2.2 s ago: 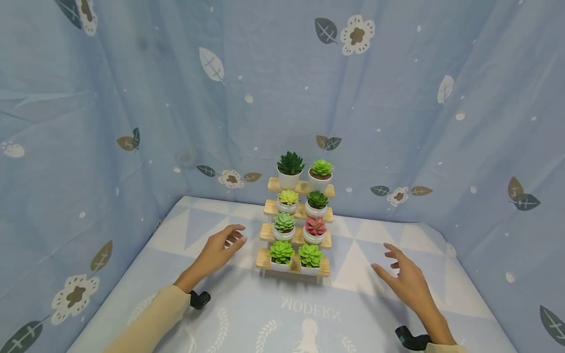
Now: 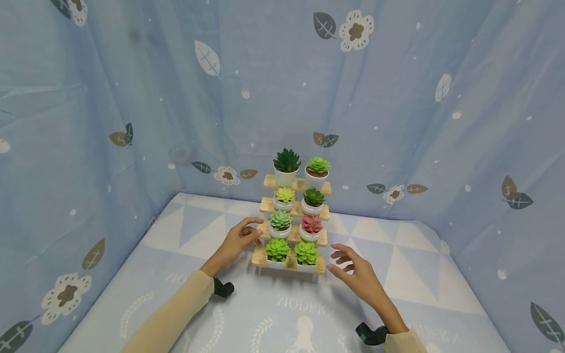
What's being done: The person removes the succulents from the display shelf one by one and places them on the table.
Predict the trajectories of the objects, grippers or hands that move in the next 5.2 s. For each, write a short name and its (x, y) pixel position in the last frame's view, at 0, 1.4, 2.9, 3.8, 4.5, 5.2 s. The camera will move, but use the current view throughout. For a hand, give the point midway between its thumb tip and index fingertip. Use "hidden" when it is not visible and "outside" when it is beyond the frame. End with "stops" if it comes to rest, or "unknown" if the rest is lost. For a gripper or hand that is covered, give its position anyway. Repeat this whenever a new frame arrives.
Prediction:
green succulent in square white pot: (306, 256) (306, 256) (323, 257) (350, 247) (356, 237) (357, 232)
right hand: (326, 255) (307, 255) (323, 257) (353, 248) (359, 237) (360, 232)

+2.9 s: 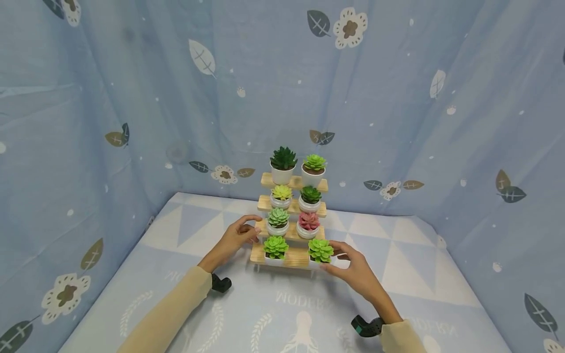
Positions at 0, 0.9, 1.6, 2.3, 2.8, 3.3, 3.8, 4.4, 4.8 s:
green succulent in square white pot: (320, 254) (348, 244) (353, 234) (353, 229) (349, 224) stops
right hand: (321, 253) (350, 244) (356, 234) (357, 228) (352, 223) stops

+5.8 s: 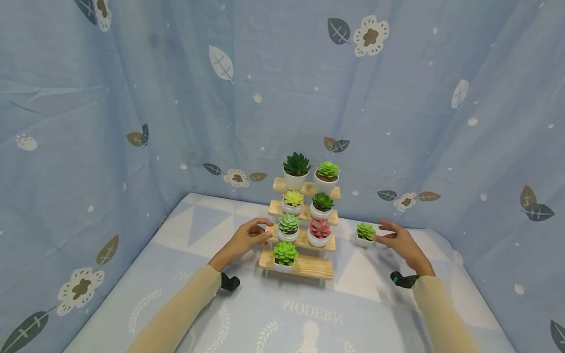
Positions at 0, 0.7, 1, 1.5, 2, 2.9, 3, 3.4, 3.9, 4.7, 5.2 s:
right hand: (375, 228) (366, 224) (355, 229) (337, 243) (318, 258) (291, 259) stops

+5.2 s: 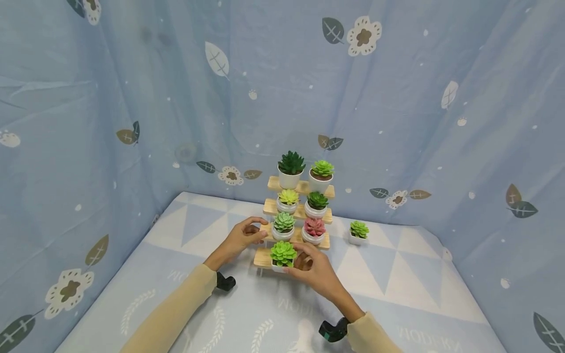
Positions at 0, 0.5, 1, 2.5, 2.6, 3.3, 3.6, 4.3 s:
green succulent in square white pot: (282, 257) (289, 258) (302, 259) (339, 259) (342, 258) (357, 254) (362, 253) (373, 250)
right hand: (285, 256) (290, 257) (302, 257) (340, 258) (342, 258) (358, 254) (364, 253) (375, 250)

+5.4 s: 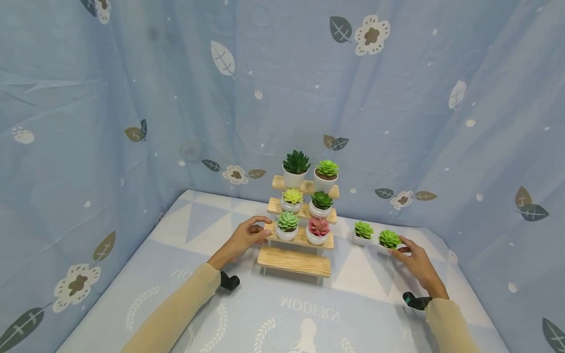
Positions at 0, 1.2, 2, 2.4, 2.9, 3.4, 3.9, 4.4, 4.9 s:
right hand: (392, 243) (395, 239) (395, 239) (396, 237) (404, 232) (395, 227) (381, 226) (364, 228) (345, 230)

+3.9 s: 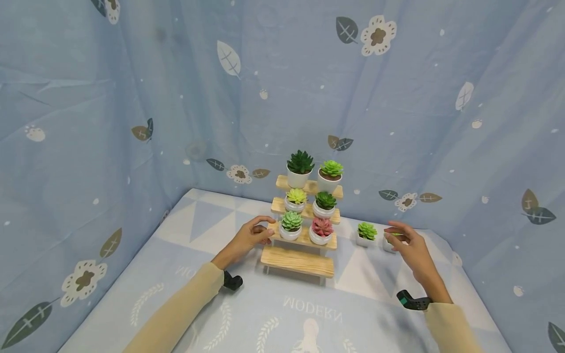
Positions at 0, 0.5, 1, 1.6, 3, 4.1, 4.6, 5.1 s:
pink succulent in round white pot: (321, 230) (321, 230) (321, 230) (321, 230) (321, 231) (323, 233) (326, 233) (334, 235)
right hand: (385, 227) (367, 228) (349, 231) (333, 233) (320, 231) (319, 232) (323, 233) (332, 235)

